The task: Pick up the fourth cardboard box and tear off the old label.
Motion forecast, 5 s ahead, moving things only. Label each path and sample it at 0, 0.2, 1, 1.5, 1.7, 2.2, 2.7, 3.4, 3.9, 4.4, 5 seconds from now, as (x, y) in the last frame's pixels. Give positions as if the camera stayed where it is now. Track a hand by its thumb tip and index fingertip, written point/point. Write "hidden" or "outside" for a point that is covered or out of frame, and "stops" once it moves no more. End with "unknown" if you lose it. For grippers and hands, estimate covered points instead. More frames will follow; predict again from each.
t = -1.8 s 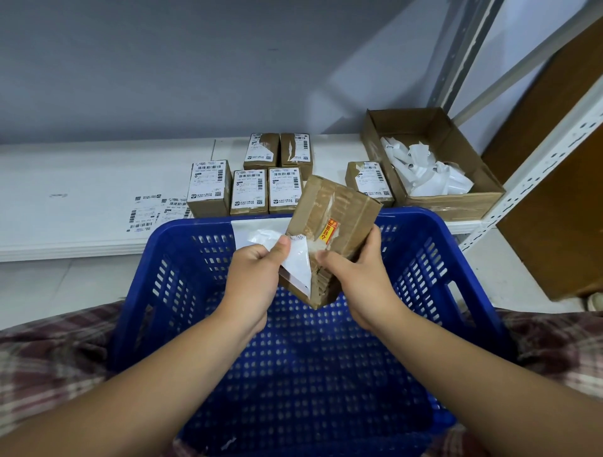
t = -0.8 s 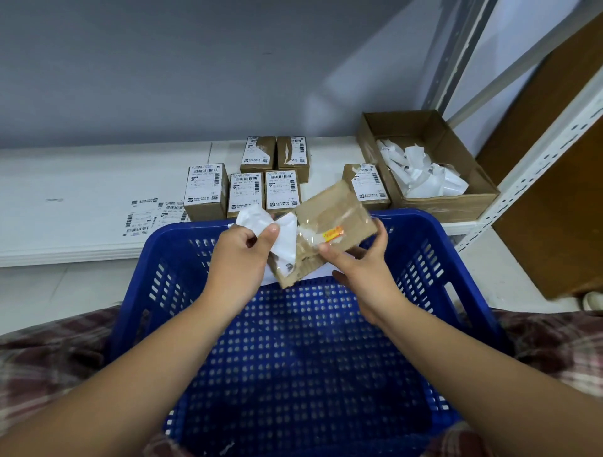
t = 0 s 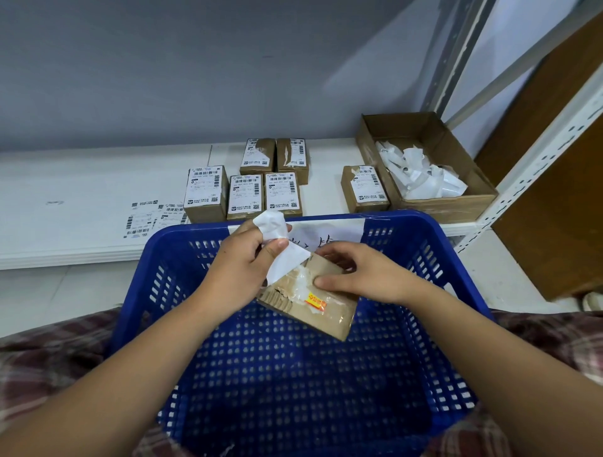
small cardboard box with orange sticker: (309, 297) (311, 299) (306, 289) (307, 293) (307, 288) (304, 293) (303, 281) (307, 282) (305, 281) (316, 296) (313, 309)
torn old shipping label: (281, 249) (283, 248) (280, 249) (300, 265) (297, 256) (288, 267) (292, 249) (293, 256) (290, 255) (297, 269) (292, 290)
left hand: (281, 237)/(291, 243) (285, 237)/(293, 237) (275, 239)/(271, 238) (329, 284)/(305, 240) (326, 257)/(309, 249) (306, 268)/(288, 267) (298, 259)/(293, 266) (289, 241)/(285, 253) (280, 243)/(281, 249) (288, 258)/(309, 247) (306, 262)/(290, 254)
right hand: (311, 281)/(308, 256) (303, 280)/(304, 252) (299, 275)/(314, 254) (299, 277)/(315, 253) (298, 272)/(316, 249) (287, 285)/(314, 243) (296, 268)/(311, 233) (311, 259)/(320, 234) (314, 257)/(321, 235) (299, 268)/(319, 229) (292, 278)/(304, 239)

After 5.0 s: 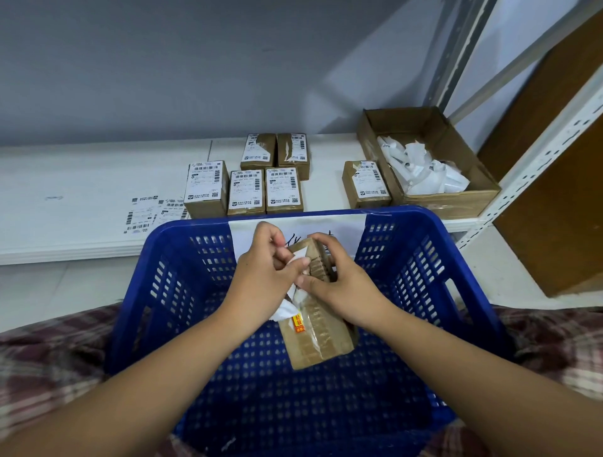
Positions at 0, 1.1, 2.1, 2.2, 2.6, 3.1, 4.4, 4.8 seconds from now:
small cardboard box with orange sticker: (315, 304) (314, 305) (308, 297) (305, 295) (306, 285) (310, 280) stops
torn old shipping label: (293, 285) (288, 284) (288, 268) (288, 267) (288, 258) (289, 256) (294, 262) (291, 257)
left hand: (307, 257)/(291, 250) (296, 247)/(295, 256) (289, 237)/(289, 249) (288, 237)/(289, 248) (283, 229)/(286, 240) (282, 229)/(283, 238) (289, 235)/(287, 247) (278, 227)/(279, 240)
right hand: (293, 273)/(306, 234) (303, 264)/(307, 236) (303, 257)/(314, 234) (304, 255)/(316, 236) (308, 246)/(321, 229) (311, 242)/(325, 226) (326, 235)/(336, 223) (325, 232)/(335, 222)

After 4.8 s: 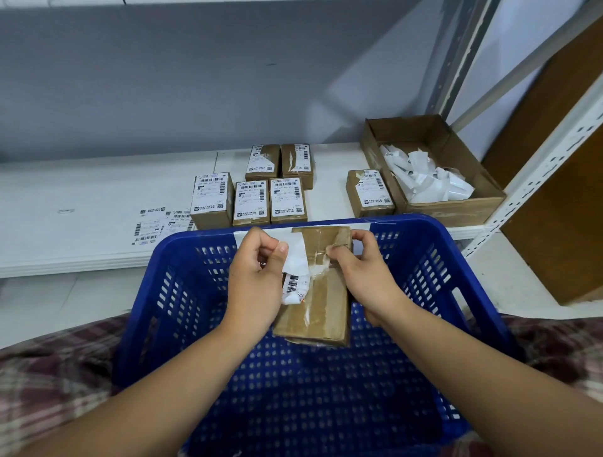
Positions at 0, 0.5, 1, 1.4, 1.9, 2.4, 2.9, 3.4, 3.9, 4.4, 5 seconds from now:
small cardboard box with orange sticker: (316, 286) (316, 281) (301, 285) (305, 286) (305, 279) (300, 278) (299, 277) (301, 273) (306, 270) (315, 274) (328, 255)
torn old shipping label: (294, 268) (282, 275) (285, 266) (290, 266) (278, 259) (275, 263) (266, 261) (260, 257) (242, 250) (239, 246) (232, 238)
left hand: (281, 239)/(282, 252) (282, 225)/(276, 238) (294, 263)/(291, 271) (296, 262)/(291, 273) (290, 245)/(285, 261) (273, 233)/(278, 243) (256, 235)/(260, 238) (249, 241)/(253, 235) (220, 226)/(224, 224) (201, 227)/(202, 219) (227, 213)/(209, 213)
right hand: (328, 243)/(338, 232) (308, 274)/(341, 245) (300, 273)/(318, 231) (299, 279)/(305, 246) (309, 268)/(314, 247) (316, 263)/(315, 249) (317, 262)/(314, 246) (324, 256)/(319, 238) (342, 253)/(329, 242) (349, 253)/(334, 257) (345, 256)/(354, 253)

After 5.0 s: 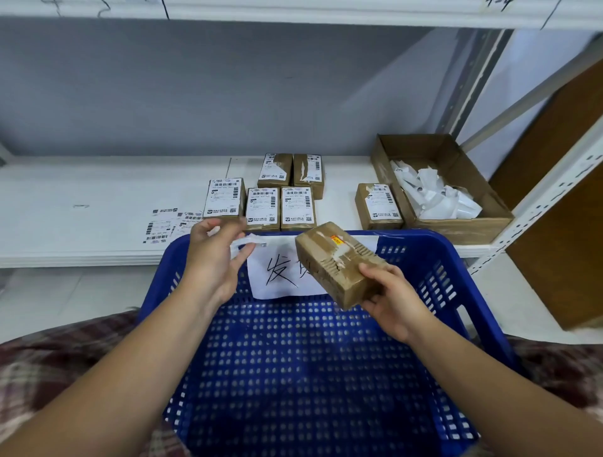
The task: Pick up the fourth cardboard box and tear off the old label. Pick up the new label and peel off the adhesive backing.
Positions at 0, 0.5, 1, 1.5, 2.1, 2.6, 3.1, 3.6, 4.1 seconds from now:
small cardboard box with orange sticker: (339, 265) (322, 257) (308, 212) (300, 207) stops
torn old shipping label: (247, 243) (256, 251) (262, 236) (296, 218) (328, 220) (424, 199) (433, 206) hidden hidden
left hand: (245, 218)/(227, 217) (258, 227)/(265, 226) (258, 218)/(273, 222) (285, 217)/(286, 202) (329, 216)/(320, 199) (342, 229)/(353, 227) (354, 238)/(366, 237) (351, 231)/(364, 230) (263, 202)/(268, 206)
right hand: (356, 267)/(364, 264) (334, 271)/(342, 274) (314, 221)/(327, 225) (313, 213)/(325, 223) (334, 216)/(330, 216) (421, 204)/(425, 189) (417, 224)/(428, 217) (412, 208)/(412, 205) (298, 206)/(294, 208)

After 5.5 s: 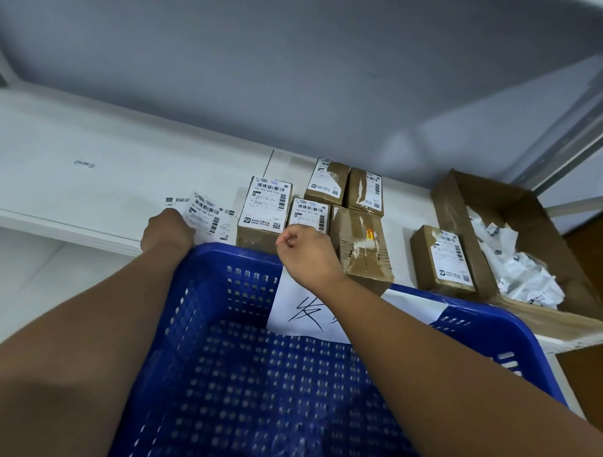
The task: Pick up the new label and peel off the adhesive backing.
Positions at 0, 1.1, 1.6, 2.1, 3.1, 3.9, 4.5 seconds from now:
new printed shipping label: (206, 220) (452, 355) (423, 426) (428, 429) (434, 438) (414, 444) outside
left hand: (185, 230)/(176, 229) (446, 354)/(448, 354) (394, 343)/(415, 355) (393, 348)/(412, 368) (390, 372)/(408, 391) (398, 392)/(424, 408) (420, 404)/(431, 418)
right hand: (285, 240)/(275, 246) (499, 326)/(490, 314) (447, 378)/(431, 375) (446, 375)/(433, 373) (445, 381)/(426, 380) (432, 389)/(459, 362) (423, 404)/(412, 406)

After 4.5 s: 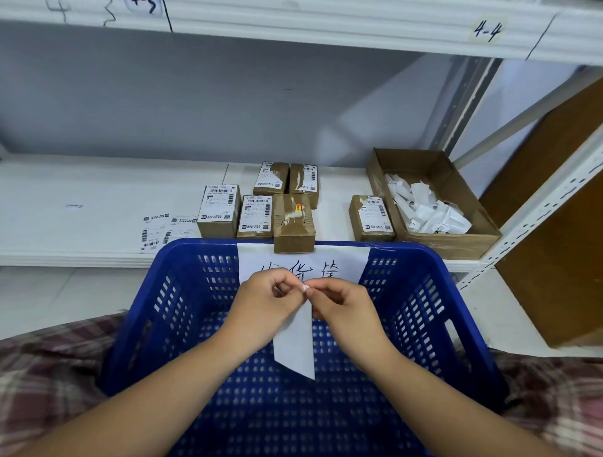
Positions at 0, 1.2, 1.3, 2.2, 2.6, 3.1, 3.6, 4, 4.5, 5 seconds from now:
new printed shipping label: (296, 335) (270, 262) (268, 271) (307, 310) (307, 283) (298, 258) (330, 234) (346, 241) (344, 255) (327, 237)
white label backing paper: hidden (341, 260) (345, 265) (297, 341) (298, 333) (324, 280) (416, 203) (416, 203) (421, 207) hidden
left hand: (303, 288)/(308, 292) (232, 263)/(239, 259) (229, 253)/(237, 252) (300, 286)/(306, 283) (289, 281)/(297, 278) (287, 245)/(292, 246) (317, 220)/(324, 219) (327, 229)/(336, 225) (328, 241)/(337, 242) (311, 214)/(317, 218)
right hand: (306, 288)/(294, 287) (375, 272)/(369, 270) (383, 269)/(380, 269) (313, 291)/(309, 290) (286, 312)/(295, 324) (339, 263)/(333, 267) (424, 218)/(416, 218) (422, 216)/(421, 214) (398, 226)/(419, 221) (359, 208)/(346, 226)

